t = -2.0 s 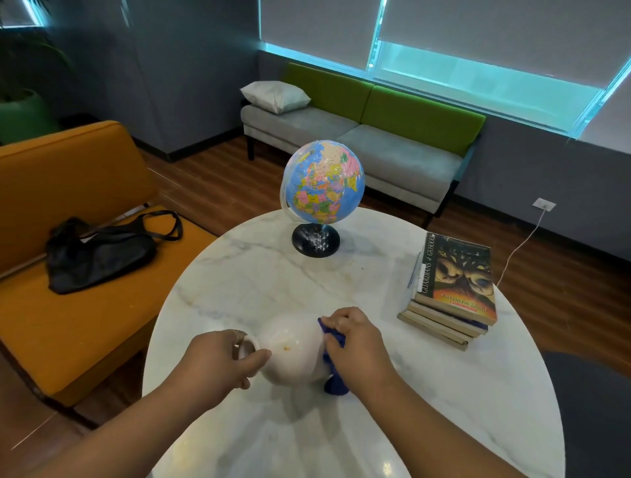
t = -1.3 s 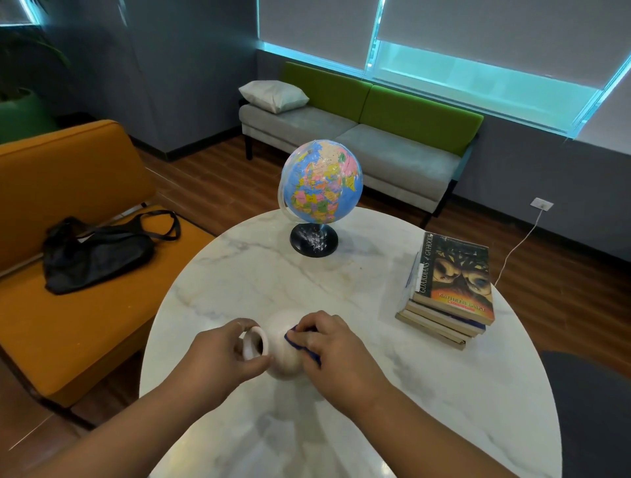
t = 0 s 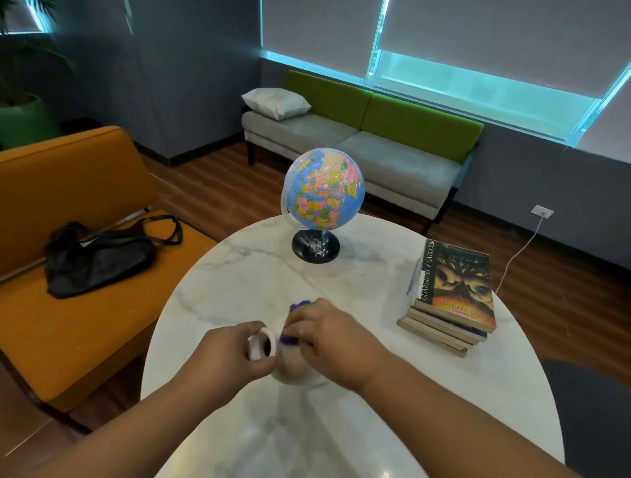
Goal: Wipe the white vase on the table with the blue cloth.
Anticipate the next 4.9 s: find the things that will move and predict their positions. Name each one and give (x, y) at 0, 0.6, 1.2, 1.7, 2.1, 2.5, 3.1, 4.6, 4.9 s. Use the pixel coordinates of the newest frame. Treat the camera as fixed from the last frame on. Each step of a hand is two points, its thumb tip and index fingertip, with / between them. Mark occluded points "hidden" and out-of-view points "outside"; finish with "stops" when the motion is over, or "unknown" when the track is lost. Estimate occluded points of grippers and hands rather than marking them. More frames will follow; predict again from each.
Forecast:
white ceramic vase: (290, 355) (289, 349) (293, 350) (292, 352) (299, 354) (297, 358) (304, 367) stops
blue cloth: (294, 325) (312, 323) (341, 372) (336, 379) (342, 370) (317, 352) (298, 331) (339, 365) (353, 386)
left hand: (278, 351)/(269, 319) (275, 356)/(264, 321) (267, 356)/(252, 322) (264, 361)/(248, 326) (271, 364)/(264, 330) (284, 366)/(278, 329) (301, 363)/(292, 330) (275, 358)/(267, 353) (265, 373)/(260, 361)
right hand: (295, 331)/(281, 331) (313, 346)/(298, 344) (342, 356)/(331, 341) (341, 357)/(331, 339) (341, 342)/(330, 325) (317, 328)/(298, 322) (295, 335)/(283, 292) (333, 353)/(321, 335) (351, 358)/(343, 344)

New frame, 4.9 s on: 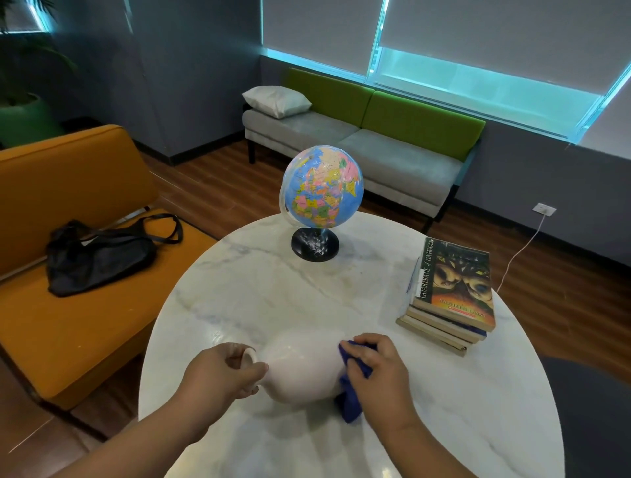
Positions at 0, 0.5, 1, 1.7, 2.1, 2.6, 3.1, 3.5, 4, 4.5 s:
white ceramic vase: (300, 367) (305, 361) (305, 359) (304, 365) (304, 360) (307, 363) (306, 369) (304, 368) (306, 364) (311, 354)
blue cloth: (351, 384) (352, 383) (343, 351) (321, 346) (318, 339) (325, 360) (341, 385) (340, 388) (336, 374) (312, 369)
left hand: (263, 371)/(258, 359) (270, 378)/(264, 361) (283, 370)/(273, 350) (296, 373)/(290, 349) (299, 372)/(292, 347) (300, 374)/(291, 341) (288, 391)/(282, 361) (287, 392)/(280, 361) (294, 363)/(276, 354) (301, 374)/(288, 352)
right hand: (350, 357)/(341, 343) (358, 357)/(353, 339) (338, 340)/(334, 327) (314, 359)/(298, 349) (303, 375)/(296, 376) (319, 352)/(304, 346) (337, 354)/(324, 345) (336, 366)/(323, 352) (328, 359)/(316, 352) (307, 374)/(295, 365)

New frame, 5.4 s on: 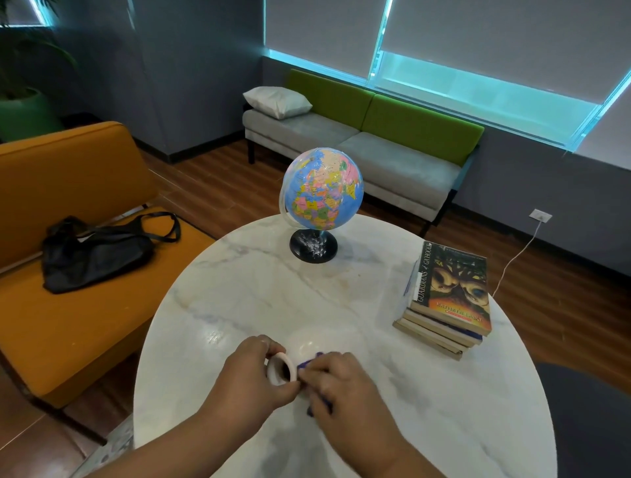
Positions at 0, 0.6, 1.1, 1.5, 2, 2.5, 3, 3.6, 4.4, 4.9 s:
white ceramic vase: (309, 355) (308, 363) (307, 364) (301, 364) (306, 367) (310, 367) (305, 372) (311, 372) (313, 362) (311, 354)
blue cloth: (311, 376) (327, 369) (337, 385) (339, 381) (348, 382) (354, 379) (343, 363) (358, 383) (329, 358) (323, 395)
left hand: (298, 385)/(287, 360) (300, 382)/(289, 358) (289, 386)/(279, 360) (273, 395)/(266, 367) (275, 401)/(268, 371) (278, 395)/(274, 366) (277, 400)/(273, 368) (284, 399)/(281, 368) (298, 375)/(298, 345) (304, 368)/(293, 339)
right hand: (307, 384)/(296, 375) (321, 356)/(307, 343) (335, 358)/(323, 347) (341, 351)/(331, 334) (350, 349)/(340, 334) (360, 344)/(351, 325) (349, 348)/(336, 335) (361, 350)/(346, 333) (332, 340)/(314, 327) (316, 364)/(294, 360)

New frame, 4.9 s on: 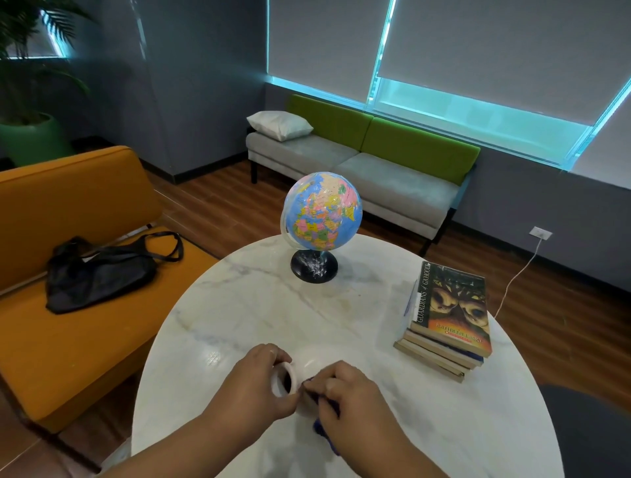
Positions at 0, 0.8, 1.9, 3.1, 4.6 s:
white ceramic vase: (312, 376) (312, 384) (305, 360) (311, 380) (311, 396)
blue cloth: (323, 419) (319, 406) (320, 377) (325, 396) (322, 375)
left hand: (304, 391)/(293, 361) (308, 398)/(299, 343) (280, 391)/(266, 388) (291, 415)/(281, 385) (302, 402)/(300, 377)
right hand: (316, 387)/(295, 383) (315, 377)/(292, 365) (311, 395)/(295, 369) (328, 397)/(309, 379) (307, 392)/(288, 388)

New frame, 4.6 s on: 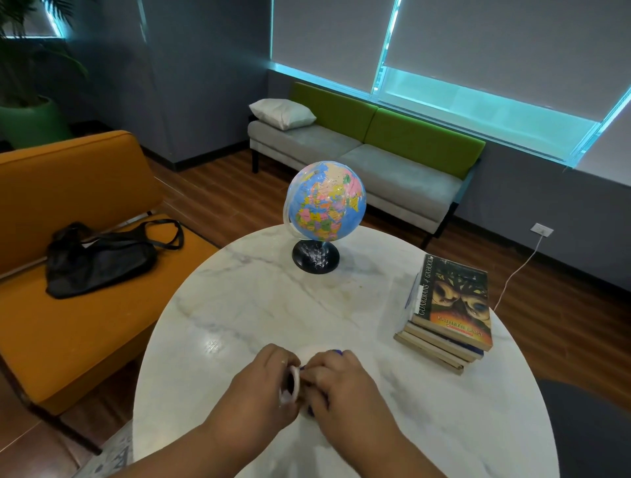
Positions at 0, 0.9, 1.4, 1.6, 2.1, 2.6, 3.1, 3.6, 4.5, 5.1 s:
white ceramic vase: (312, 384) (320, 386) (315, 384) (309, 388) (326, 402) (314, 371) (302, 364) (300, 363) (296, 370) (296, 377)
blue cloth: (323, 365) (354, 401) (341, 394) (337, 395) (375, 404) (334, 400) (326, 380) (330, 381) (330, 396) (326, 341)
left hand: (303, 390)/(301, 365) (307, 403)/(302, 368) (306, 400)/(300, 362) (295, 401)/(286, 369) (292, 428)/(299, 393) (278, 408)/(268, 380) (278, 398)/(264, 402) (278, 382)/(279, 409) (262, 385)/(278, 409) (269, 375)/(281, 400)
right hand: (308, 381)/(288, 376) (353, 346)/(338, 333) (333, 350)/(316, 342) (333, 369)/(317, 358) (356, 358)/(338, 355) (299, 406)/(282, 379) (327, 368)/(314, 344) (330, 368)/(323, 337) (335, 376)/(337, 370) (347, 325)/(341, 308)

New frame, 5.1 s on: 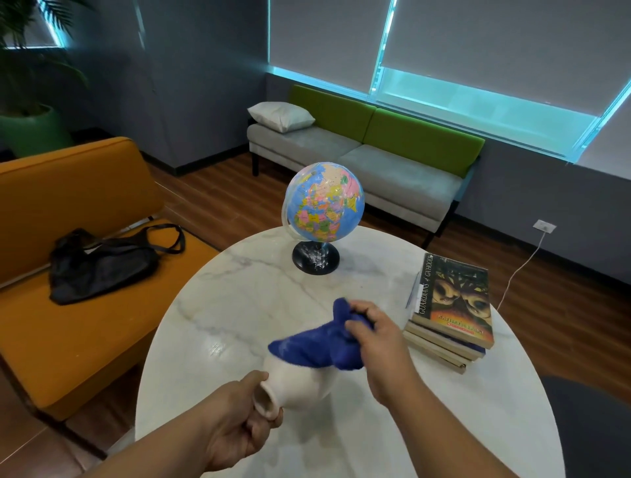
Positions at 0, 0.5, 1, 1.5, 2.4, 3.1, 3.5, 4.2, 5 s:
white ceramic vase: (297, 378) (305, 375) (314, 380) (327, 403) (309, 393) (306, 396) (308, 399) (308, 399) (340, 329)
blue cloth: (325, 341) (336, 343) (344, 338) (366, 394) (335, 368) (342, 382) (371, 385) (302, 328) (257, 331)
left hand: (269, 377)/(282, 402) (284, 376)/(276, 396) (303, 393)/(284, 369) (319, 403)/(327, 363) (307, 400)/(302, 354) (299, 396)/(290, 352) (305, 380)/(294, 334) (288, 319)/(299, 295) (251, 323)/(256, 309)
right hand: (347, 325)/(339, 308) (338, 334)/(326, 319) (337, 336)/(324, 329) (353, 359)/(361, 383) (325, 356)/(317, 333) (322, 353)/(318, 362) (369, 364)/(358, 355) (312, 325)/(329, 272) (345, 313)/(349, 288)

